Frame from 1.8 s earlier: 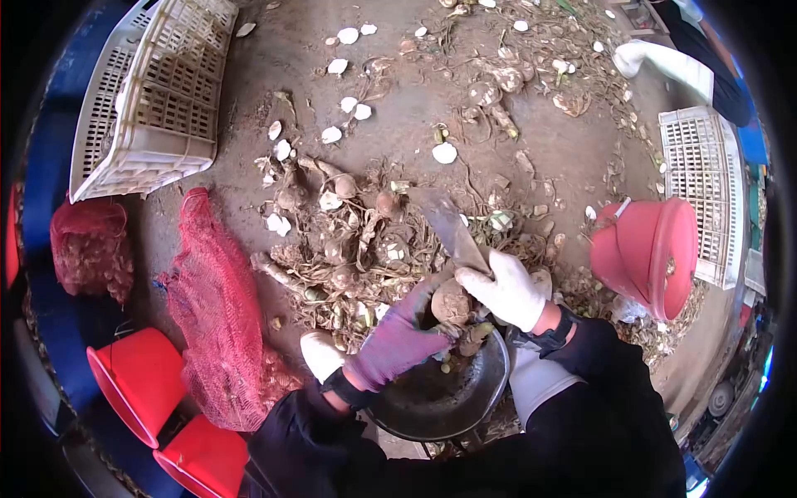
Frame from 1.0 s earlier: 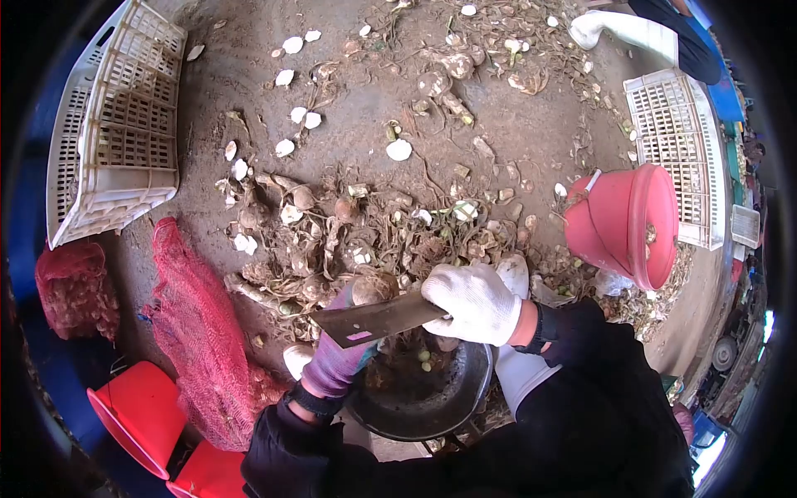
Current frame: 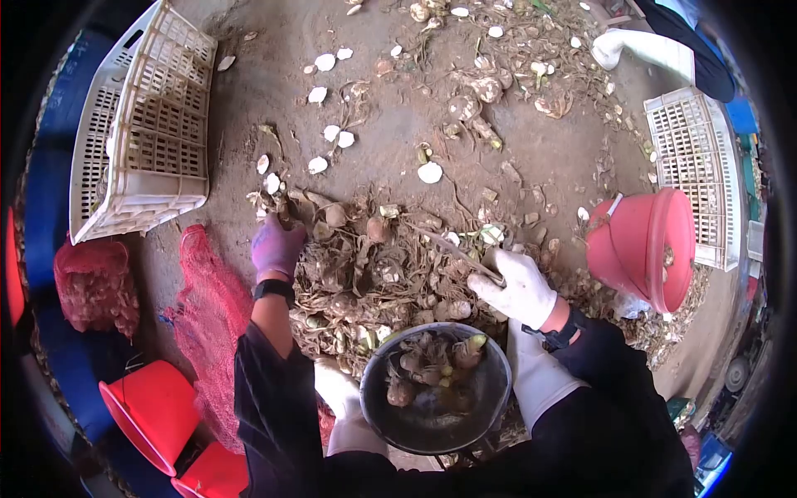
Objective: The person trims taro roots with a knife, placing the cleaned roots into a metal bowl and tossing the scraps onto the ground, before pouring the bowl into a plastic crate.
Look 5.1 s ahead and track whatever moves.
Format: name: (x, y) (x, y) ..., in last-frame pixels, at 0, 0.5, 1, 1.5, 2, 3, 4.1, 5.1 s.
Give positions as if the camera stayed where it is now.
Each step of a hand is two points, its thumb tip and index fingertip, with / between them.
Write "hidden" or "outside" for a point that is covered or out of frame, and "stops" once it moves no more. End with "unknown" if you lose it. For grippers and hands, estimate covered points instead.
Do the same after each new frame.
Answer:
cleaver knife: (458, 254) (448, 284) (424, 266) (399, 339) (472, 235) (395, 332) (415, 293) (439, 266)
brown taro root with stalk: (284, 218) (389, 336) (423, 325) (397, 319) (461, 409) hidden hidden hidden
brown taro root with stalk: (334, 214) (334, 214) (334, 214) (334, 214) (334, 214) (394, 312) hidden hidden
muddy taro root: (320, 264) (320, 264) (320, 264) (320, 264) (320, 264) (320, 264) (407, 329) hidden
left hand: (299, 230)/(277, 218) (389, 347)/(387, 302) (426, 350)/(426, 298) (410, 352)/(388, 305) (451, 413)/(465, 357) (404, 338)/(388, 303) (415, 364)/(420, 326) (338, 319)/(343, 288)
right hand: (474, 282)/(491, 272) (444, 290)/(463, 282) (442, 307)/(466, 297) (447, 343)/(457, 323) (478, 262)/(500, 258) (438, 338)/(456, 321) (447, 302)/(468, 289) (456, 297)/(473, 287)

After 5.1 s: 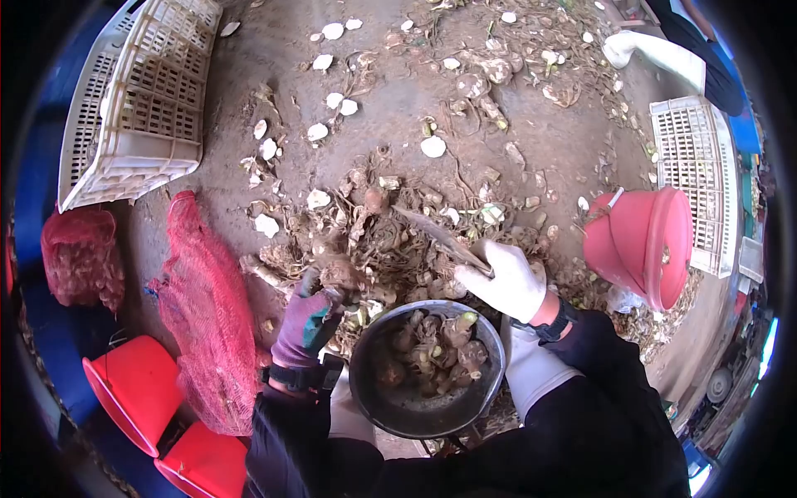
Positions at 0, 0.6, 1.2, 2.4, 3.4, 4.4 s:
cleaver knife: (442, 239) (446, 243) (453, 244) (418, 327) (460, 280) (414, 314)
taro root with pale stalk: (336, 274) (319, 240) (407, 315) (406, 306) hidden hidden
muddy taro root: hidden hidden hidden hidden (375, 283) (407, 296)
left hand: (332, 291)/(338, 258) (334, 253)/(320, 233) (420, 334)/(420, 300) (434, 352)/(432, 311) (374, 288)/(377, 272) (411, 336)/(422, 326)
right hand: (458, 273)/(476, 264) (458, 276)/(482, 267) (460, 275)/(479, 268) (457, 307)/(460, 285) (453, 289)/(474, 282) (453, 307)/(462, 286)

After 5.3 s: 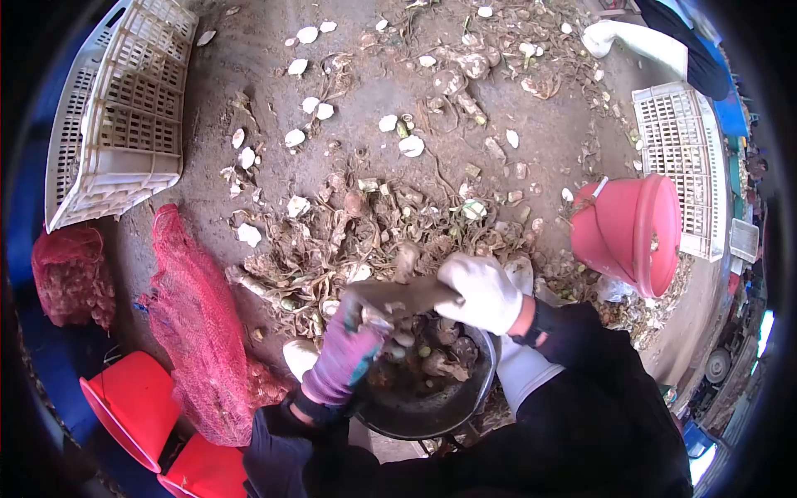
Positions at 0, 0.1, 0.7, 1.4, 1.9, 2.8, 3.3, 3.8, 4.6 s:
cleaver knife: (398, 296) (453, 245) (459, 240) (474, 227) (499, 205) (501, 228) (556, 215) (521, 210) (562, 190)
muddy taro root: (389, 305) (436, 392) hidden hidden hidden hidden hidden hidden hidden
reddish-brown taro root: (355, 203) (355, 203) (355, 203) (365, 195) (436, 197) (517, 208) (520, 204) (526, 235) hidden
left hand: (396, 337)/(398, 306) (434, 409)/(447, 358) (259, 254)/(248, 240) (369, 217)/(368, 190) (439, 215)/(437, 185) (528, 238)/(515, 212) (524, 229)/(530, 180) (528, 236)/(522, 243) (459, 119)/(463, 94)
right hand: (435, 292)/(451, 277) (456, 268)/(478, 262) (468, 264)/(492, 262) (488, 256)/(504, 257) (512, 243)/(518, 248) (527, 253)/(535, 234) (548, 226)/(549, 233) (539, 234)/(547, 237) (567, 217)/(571, 224)

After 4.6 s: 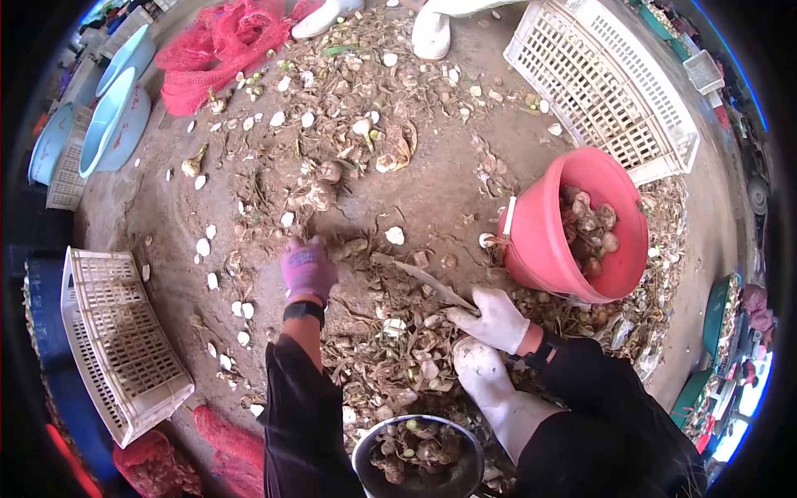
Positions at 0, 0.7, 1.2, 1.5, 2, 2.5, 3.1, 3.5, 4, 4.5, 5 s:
cleaver knife: (436, 286) (398, 357) (395, 305) (389, 367) (390, 379) (419, 307) (440, 291) (381, 330) (380, 356) (416, 304) (386, 330)
taro root with long thick stalk: (311, 245) (387, 374) (390, 355) (375, 357) (378, 363) hidden hidden hidden hidden hidden hidden
large muddy taro root: (320, 195) (320, 195) (320, 195) (320, 195) (320, 195) (320, 195) (317, 223) (366, 319) (363, 345) (363, 369) (365, 350)
left hand: (330, 266)/(322, 237) (386, 403)/(389, 380) (409, 384)/(374, 327) (395, 383)/(371, 342) (404, 393)/(382, 359) (367, 373)/(358, 328) (332, 244)/(319, 217) (378, 341)/(365, 298) (381, 363)/(374, 353) (369, 413)/(370, 348) (369, 369)/(369, 349)
right hand: (450, 315)/(468, 307) (427, 355)/(434, 345) (403, 344)/(413, 341) (421, 372)/(434, 360) (421, 365)/(429, 348) (438, 327)/(460, 322) (453, 313)/(474, 308) (412, 345)/(431, 332) (417, 360)/(422, 346) (432, 325)/(446, 316) (413, 345)/(430, 334)

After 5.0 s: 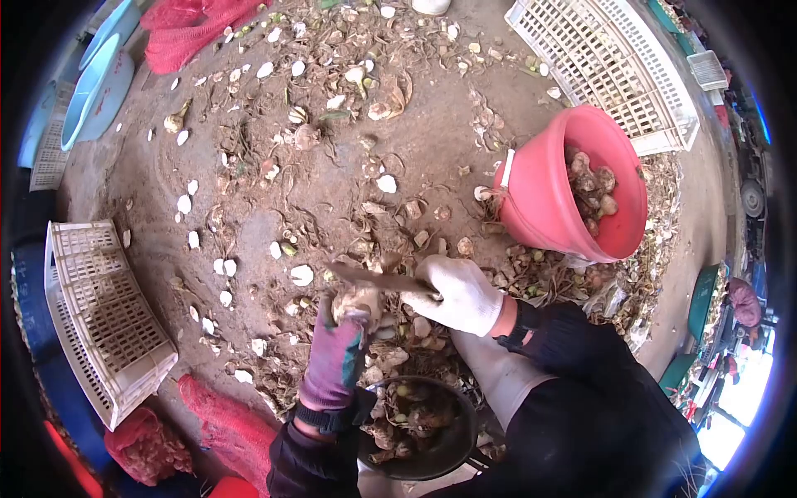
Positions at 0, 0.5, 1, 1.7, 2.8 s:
cleaver knife: (380, 279) (407, 252) (434, 239) (368, 316) (350, 355)
small brown taro root: (306, 137) (306, 137) (306, 161) (353, 299) (353, 387)
left hand: (361, 322)/(360, 302) (332, 223)/(318, 183) (311, 178)/(304, 163) (369, 329)/(358, 300) (313, 382)/(335, 359)
right hand: (409, 296)/(427, 284) (429, 275)/(456, 266) (443, 262)/(462, 253) (407, 319)/(421, 301) (386, 363)/(400, 349)

